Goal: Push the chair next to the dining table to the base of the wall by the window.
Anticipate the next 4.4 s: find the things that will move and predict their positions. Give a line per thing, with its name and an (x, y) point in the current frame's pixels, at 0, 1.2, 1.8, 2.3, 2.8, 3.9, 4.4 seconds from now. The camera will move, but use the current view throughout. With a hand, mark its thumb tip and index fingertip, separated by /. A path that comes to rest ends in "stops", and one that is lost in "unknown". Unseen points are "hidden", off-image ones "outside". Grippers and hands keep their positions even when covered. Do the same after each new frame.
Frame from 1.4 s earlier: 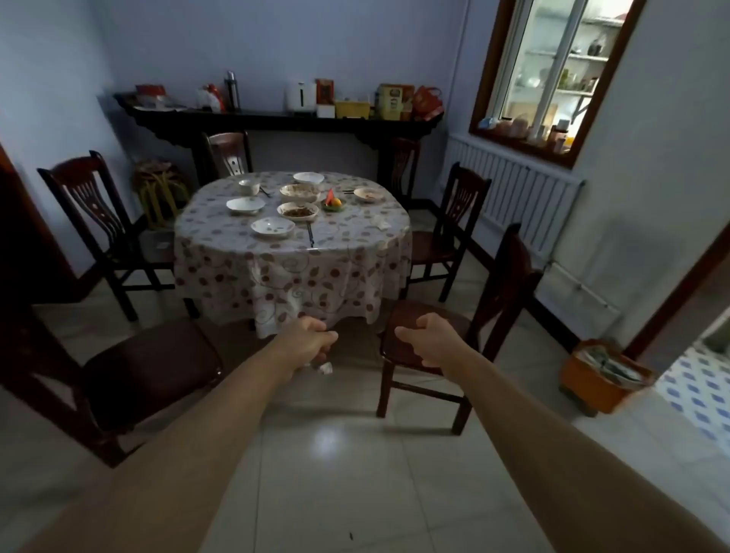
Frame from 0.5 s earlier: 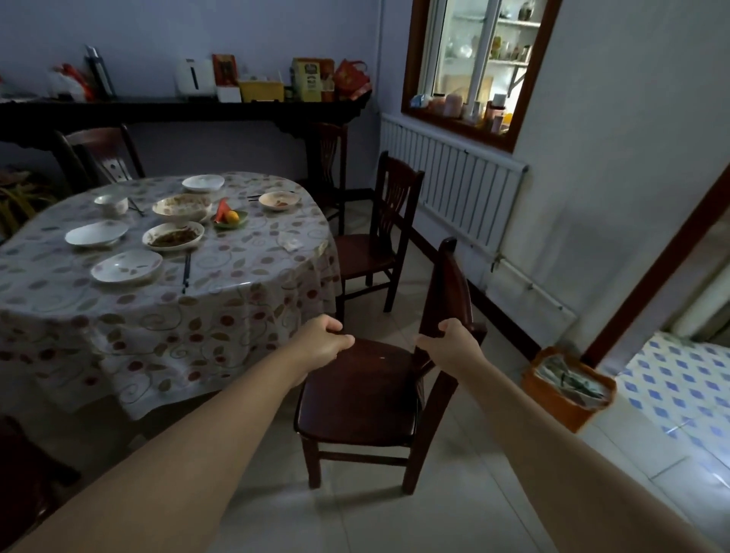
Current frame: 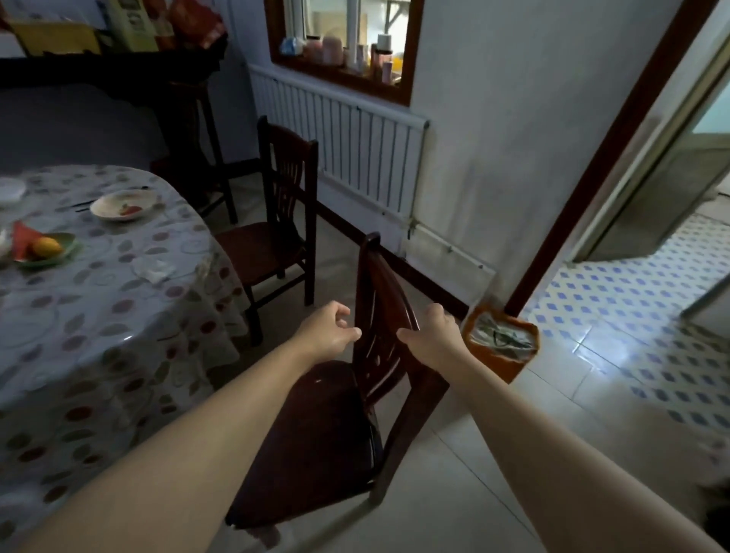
dark wooden chair: (348, 405) (342, 370) (375, 295) (408, 254) (421, 238) (441, 236) (439, 230)
left hand: (359, 329)/(350, 310) (347, 263)/(359, 256) (376, 194)/(388, 187) (412, 157)/(422, 153) (431, 150)/(436, 148) (463, 152)/(470, 151) (453, 153)/(464, 141)
right hand: (401, 328)/(428, 309) (364, 288)/(360, 279) (403, 214)/(395, 210) (437, 174)/(427, 169) (453, 164)/(442, 160) (480, 164)/(480, 159) (467, 160)/(473, 145)

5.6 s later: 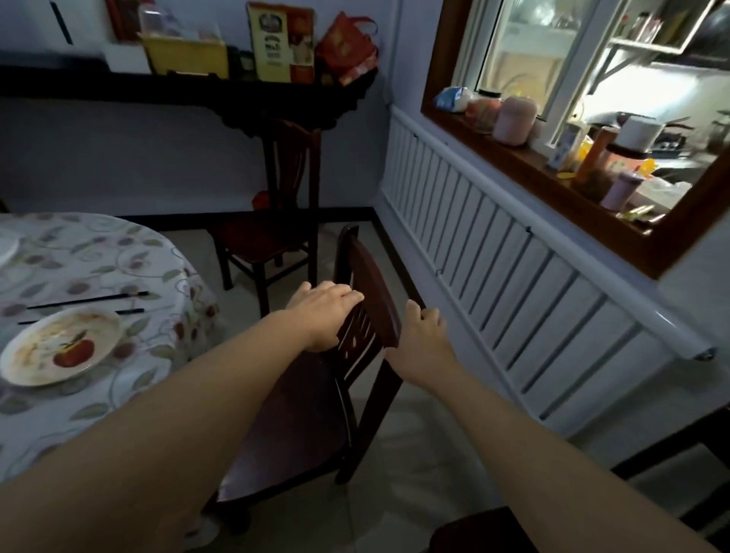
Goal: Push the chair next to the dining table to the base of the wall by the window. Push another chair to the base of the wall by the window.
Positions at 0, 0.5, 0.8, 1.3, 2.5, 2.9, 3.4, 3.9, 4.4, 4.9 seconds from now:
dark wooden chair: (325, 393) (332, 383) (338, 381) (349, 362) (484, 360) (490, 361) (495, 363) (494, 359) (484, 334) (484, 334)
left hand: (333, 332)/(362, 288) (351, 278)/(381, 258) (373, 267)/(376, 272) (379, 252)/(379, 256) (554, 264)/(558, 269) (558, 267)/(562, 272) (557, 272)/(566, 275) (550, 278)/(574, 269) (481, 252)/(502, 237) (332, 212)/(345, 190)
right hand: (386, 348)/(409, 305) (380, 307)/(392, 289) (376, 300)/(386, 294) (383, 288)/(389, 281) (566, 296)/(576, 289) (577, 298)/(588, 289) (575, 305)/(591, 292) (561, 307)/(594, 289) (505, 267)/(524, 253) (357, 220)/(373, 202)

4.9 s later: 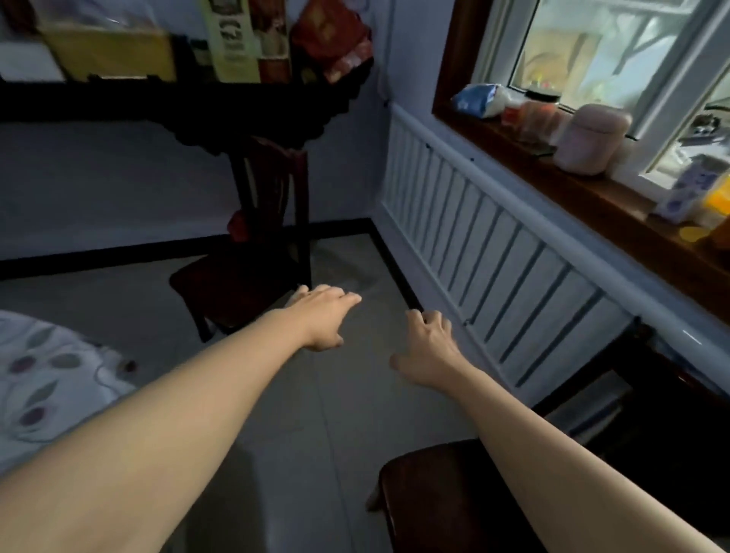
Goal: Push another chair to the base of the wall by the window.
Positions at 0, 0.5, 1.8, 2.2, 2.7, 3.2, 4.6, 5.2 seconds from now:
dark wooden chair: (253, 262) (253, 262) (253, 262) (271, 247) (265, 242) (285, 237) (421, 267) (429, 264)
left hand: (344, 338)/(360, 291) (211, 281)/(221, 235) (236, 145)/(248, 124) (255, 151)/(264, 137) (250, 146)/(251, 143) (274, 147)/(275, 143) (450, 188)/(454, 182) (464, 191)/(479, 185)
right hand: (388, 357)/(410, 313) (256, 281)/(276, 247) (256, 148)/(273, 130) (270, 157)/(279, 146) (260, 149)/(266, 143) (285, 156)/(288, 152) (462, 199)/(470, 197) (478, 211)/(493, 200)

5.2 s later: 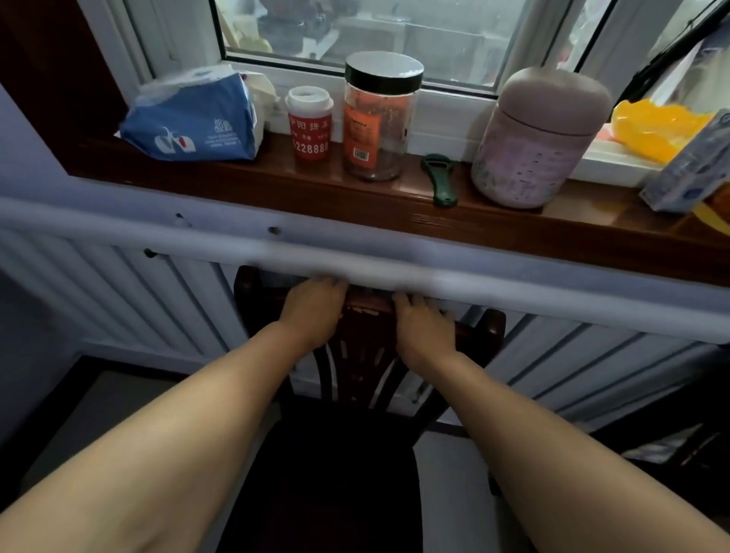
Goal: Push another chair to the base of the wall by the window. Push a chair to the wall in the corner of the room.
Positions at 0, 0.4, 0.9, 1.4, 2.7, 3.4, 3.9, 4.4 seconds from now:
dark wooden chair: (348, 416) (348, 433) (321, 474) (321, 474) hidden hidden hidden hidden
left hand: (335, 308)/(344, 277) (323, 345)/(340, 292) (175, 549)/(163, 451) unknown
right hand: (409, 333)/(398, 292) (384, 358)/(389, 295) (252, 522)/(229, 428) outside unknown

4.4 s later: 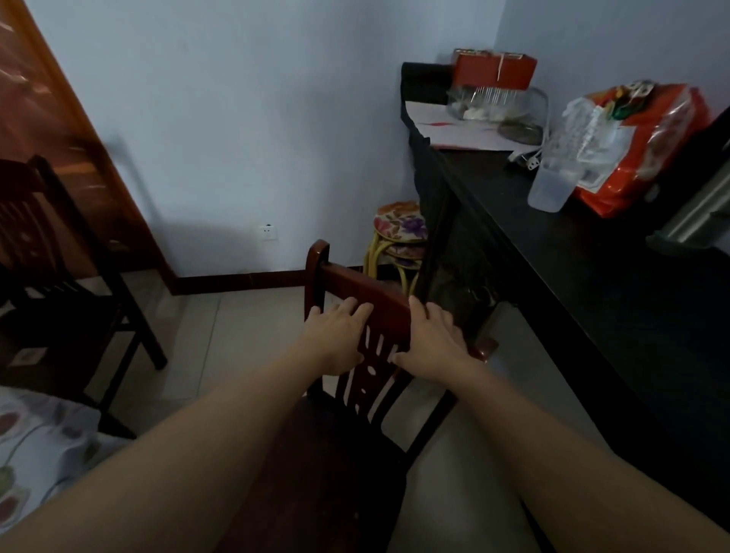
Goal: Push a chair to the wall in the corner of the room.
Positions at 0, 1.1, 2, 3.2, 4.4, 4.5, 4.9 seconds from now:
dark wooden chair: (348, 416) (328, 395) (307, 272) (317, 219) (319, 211) (318, 212) (309, 201)
left hand: (363, 353)/(371, 297) (297, 282)/(307, 273) (265, 166)/(268, 161) (293, 132)/(295, 129) (292, 130)/(302, 117) (291, 131)/(300, 117) (278, 135)/(281, 118)
right hand: (390, 355)/(410, 291) (326, 294)/(329, 282) (301, 171)/(294, 161) (318, 136)/(312, 130) (322, 133)/(321, 127) (319, 137)/(319, 126) (293, 140)/(289, 123)

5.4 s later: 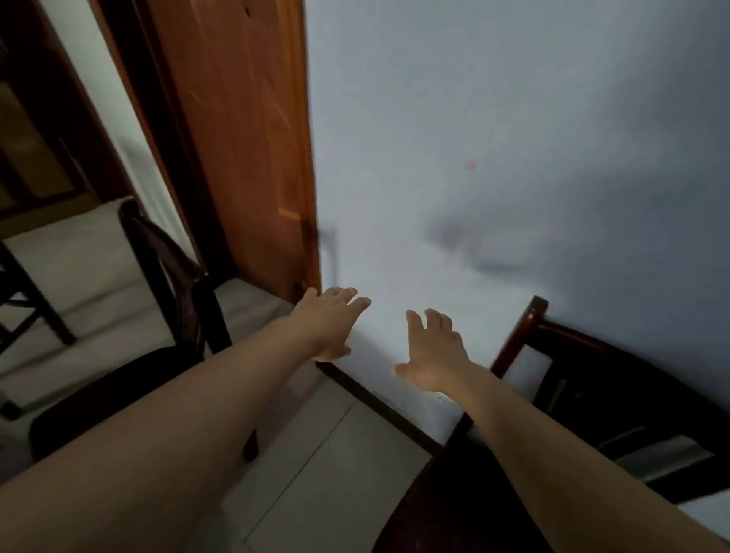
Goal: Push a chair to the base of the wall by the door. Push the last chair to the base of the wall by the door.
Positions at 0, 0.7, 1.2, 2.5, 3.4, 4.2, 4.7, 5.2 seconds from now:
dark wooden chair with seat sticker: (165, 348) (165, 348) (165, 348) (198, 366) (342, 350) (358, 353) (354, 362) (354, 362)
left hand: (350, 346)/(370, 292) (129, 306)/(143, 251) (152, 262)/(170, 226) (157, 270)/(172, 263) (351, 246)/(363, 240) (370, 238)/(380, 225) (345, 265)/(366, 228) (254, 272)/(259, 230)
right hand: (392, 365)/(409, 307) (160, 312)/(181, 250) (160, 269)/(186, 235) (161, 293)/(172, 275) (375, 267)/(380, 255) (397, 266)/(409, 250) (374, 274)/(387, 239) (285, 281)/(292, 238)

